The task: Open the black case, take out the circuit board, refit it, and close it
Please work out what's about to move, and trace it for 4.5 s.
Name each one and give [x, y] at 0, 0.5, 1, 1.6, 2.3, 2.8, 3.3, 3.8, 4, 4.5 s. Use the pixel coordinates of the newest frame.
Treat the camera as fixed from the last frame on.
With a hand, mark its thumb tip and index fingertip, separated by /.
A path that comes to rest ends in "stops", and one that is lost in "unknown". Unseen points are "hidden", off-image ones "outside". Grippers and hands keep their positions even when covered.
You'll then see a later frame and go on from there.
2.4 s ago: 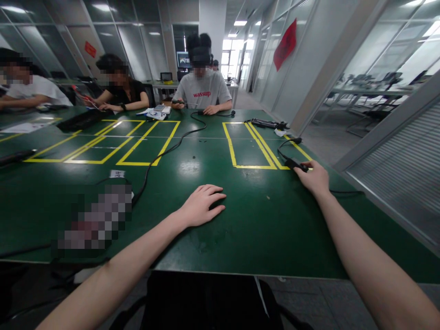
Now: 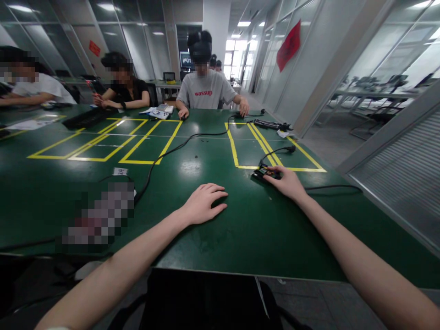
green circuit board with power cables: [267, 172] [223, 217] [226, 206] [226, 205] [221, 203] [223, 201] [225, 210] [224, 209] [223, 203] [223, 202]
black case lid: [278, 172] [255, 180] [222, 191] stops
black case base: [261, 179] [222, 234] [225, 221] [225, 221] [225, 221] [225, 221] [225, 216] [224, 214] [223, 207] [224, 206]
left hand: [225, 205]/[228, 197] [230, 236]/[217, 214] [224, 225]/[223, 203] [211, 208]/[211, 207] [206, 205]/[205, 203] [208, 203]/[207, 202] [210, 216]/[209, 213] [209, 210]/[210, 211] [210, 203]/[211, 204] [209, 200]/[208, 204]
right hand: [263, 177]/[265, 172] [225, 230]/[215, 217] [226, 211]/[221, 200] [228, 209]/[225, 204] [227, 218]/[221, 202] [230, 211]/[224, 197] [236, 210]/[234, 211] [236, 209]/[234, 213] [233, 208]/[232, 206] [235, 204]/[238, 208]

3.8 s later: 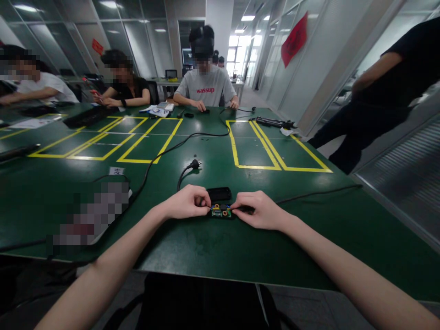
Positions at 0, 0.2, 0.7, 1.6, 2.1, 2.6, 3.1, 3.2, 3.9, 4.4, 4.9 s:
black case lid: [219, 193] [219, 193] [219, 193] [217, 189] [222, 189] [222, 191] [222, 196] [221, 196] [221, 201] [222, 201] [222, 206]
black case base: [221, 216] [221, 209] stops
left hand: [207, 211]/[208, 212] [208, 204]/[209, 205] [208, 201]/[206, 205] [211, 211]/[207, 185] [209, 211]/[209, 199] [209, 212]/[210, 197] [208, 211]/[208, 200] [209, 211]/[208, 200] [207, 211]/[207, 204] [210, 211]/[217, 201] [218, 216]/[217, 206]
right hand: [234, 210]/[232, 214] [232, 209]/[231, 207] [235, 205]/[238, 209] [226, 204]/[220, 190] [232, 197]/[225, 190] [234, 198]/[229, 193] [235, 201]/[231, 199] [235, 202]/[231, 200] [231, 213]/[227, 203] [229, 217]/[227, 205] [224, 217]/[223, 208]

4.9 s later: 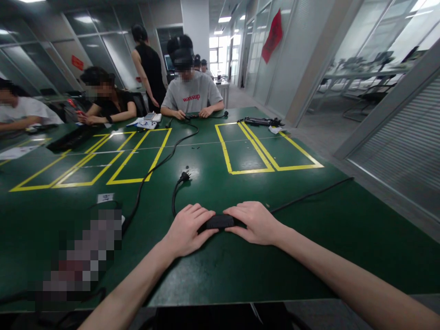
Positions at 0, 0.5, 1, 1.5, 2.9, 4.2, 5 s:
green circuit board with power cables: [219, 220] [219, 220] [219, 220] [219, 220] [219, 220] [281, 167] [274, 175]
black case lid: [220, 220] [224, 226] [225, 224] [288, 139] [210, 202] stops
black case base: [220, 226] [223, 230] [222, 228] [290, 143] [291, 168] [282, 174] [273, 183]
left hand: [218, 230]/[216, 218] [220, 231]/[222, 218] [222, 237]/[227, 214] [221, 239]/[221, 235] stops
right hand: [225, 230]/[222, 219] [225, 235]/[222, 225] [225, 231]/[234, 220] [292, 141]/[309, 147] [284, 168]/[297, 150] [283, 172]/[284, 165] [274, 178]/[274, 173]

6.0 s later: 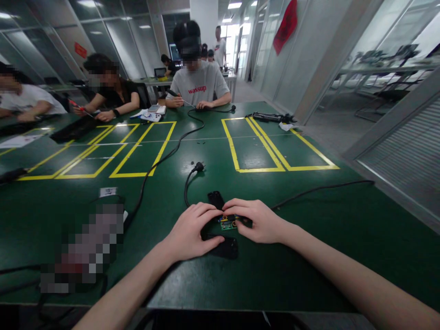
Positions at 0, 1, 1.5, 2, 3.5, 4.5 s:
green circuit board with power cables: [228, 223] [231, 222] [238, 217] [227, 216] [221, 232] [224, 219]
black case base: [225, 248] [224, 247] [225, 243] [225, 233] [222, 238] [225, 224]
left hand: [220, 239]/[223, 217] [220, 239]/[221, 214] [216, 230]/[218, 211] [218, 225]/[223, 207] [204, 229]/[207, 232] [209, 218]/[212, 222]
right hand: [236, 224]/[223, 220] [240, 232]/[227, 217] [248, 221]/[262, 219] [233, 218]/[245, 217] [230, 240]/[243, 236] [238, 218]/[240, 220]

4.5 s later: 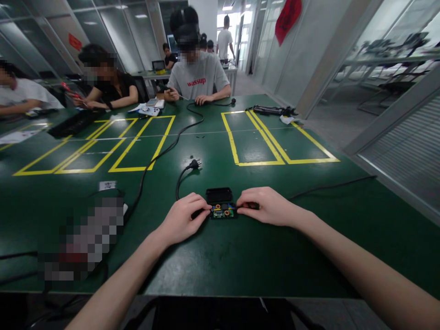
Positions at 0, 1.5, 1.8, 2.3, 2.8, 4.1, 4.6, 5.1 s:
black case lid: [219, 194] [222, 198] [222, 200] [222, 209] [222, 210] [226, 216] [221, 213] [220, 214]
left hand: [208, 211]/[211, 215] [205, 203]/[210, 197] [205, 203]/[210, 200] [203, 200]/[209, 201] [212, 210]/[211, 206] [221, 226]/[222, 213] [219, 220]/[221, 210] [224, 226]/[218, 211]
right hand: [237, 211]/[239, 213] [234, 201]/[230, 195] [233, 202]/[230, 197] [236, 198]/[230, 201] [232, 215]/[228, 208] [225, 227]/[222, 215] [232, 218]/[217, 208] [229, 217]/[221, 210]

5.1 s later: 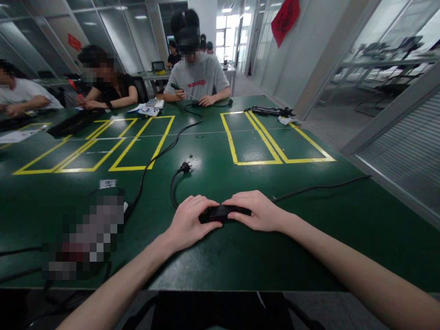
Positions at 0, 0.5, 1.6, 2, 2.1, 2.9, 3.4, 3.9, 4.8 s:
green circuit board with power cables: [222, 212] [222, 212] [222, 212] [222, 212] [222, 212] [222, 212] [316, 156] [315, 157] [313, 158]
black case lid: [219, 212] [220, 208] [326, 146] [332, 149] [318, 156] [320, 157] hidden hidden hidden
black case base: [219, 219] [220, 215] [324, 151] [329, 154] [317, 161] [317, 165] [317, 165] [314, 162] [310, 162]
left hand: [223, 224]/[217, 209] [220, 217]/[217, 206] [219, 217]/[223, 216] [218, 218]/[223, 217] [219, 218]/[222, 217] [219, 218]/[222, 220] stops
right hand: [228, 215]/[221, 209] [227, 214]/[219, 204] [317, 148]/[322, 139] [326, 150]/[334, 142] [307, 162]/[317, 159] [322, 156]/[327, 151] [312, 157]/[329, 145] [309, 160]/[318, 159] [306, 163]/[315, 157]

